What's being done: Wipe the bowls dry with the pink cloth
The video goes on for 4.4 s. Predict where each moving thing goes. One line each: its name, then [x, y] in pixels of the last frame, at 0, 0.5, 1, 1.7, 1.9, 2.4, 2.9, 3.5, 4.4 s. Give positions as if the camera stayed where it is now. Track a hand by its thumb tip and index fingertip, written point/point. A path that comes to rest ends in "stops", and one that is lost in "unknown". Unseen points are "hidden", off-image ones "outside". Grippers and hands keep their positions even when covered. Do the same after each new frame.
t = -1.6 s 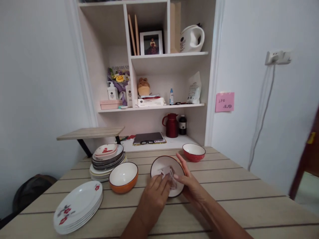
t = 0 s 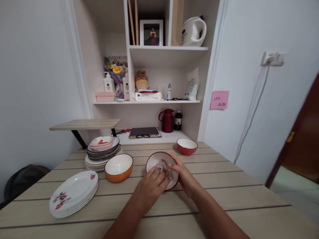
orange bowl with white inside: [162, 171] [163, 169] [162, 169] [161, 170] [161, 170] [161, 170] [161, 170] [160, 169] [167, 162]
left hand: [164, 183]/[169, 178] [161, 182]/[165, 178] [161, 181]/[165, 180] [160, 182]/[166, 180] [161, 181]/[165, 179] [159, 182]/[166, 179] [157, 186]/[168, 181] [167, 192]/[175, 182] [157, 171]/[156, 161]
right hand: [168, 165]/[166, 152] [167, 167]/[167, 152] [167, 168]/[166, 155] [167, 168]/[166, 155] [167, 167]/[166, 155] [167, 164]/[167, 153] [167, 163]/[166, 155] [167, 162]/[167, 154] [171, 163]/[168, 162]

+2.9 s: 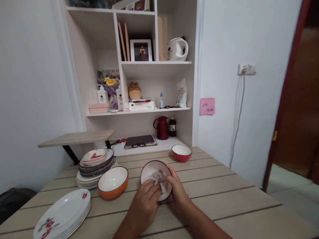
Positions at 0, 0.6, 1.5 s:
orange bowl with white inside: [157, 181] [156, 180] [163, 172]
left hand: [153, 200]/[164, 193] [164, 205]/[170, 194] [153, 183]/[152, 172]
right hand: [162, 174]/[162, 164] [162, 173]/[162, 164] [167, 173]/[164, 172]

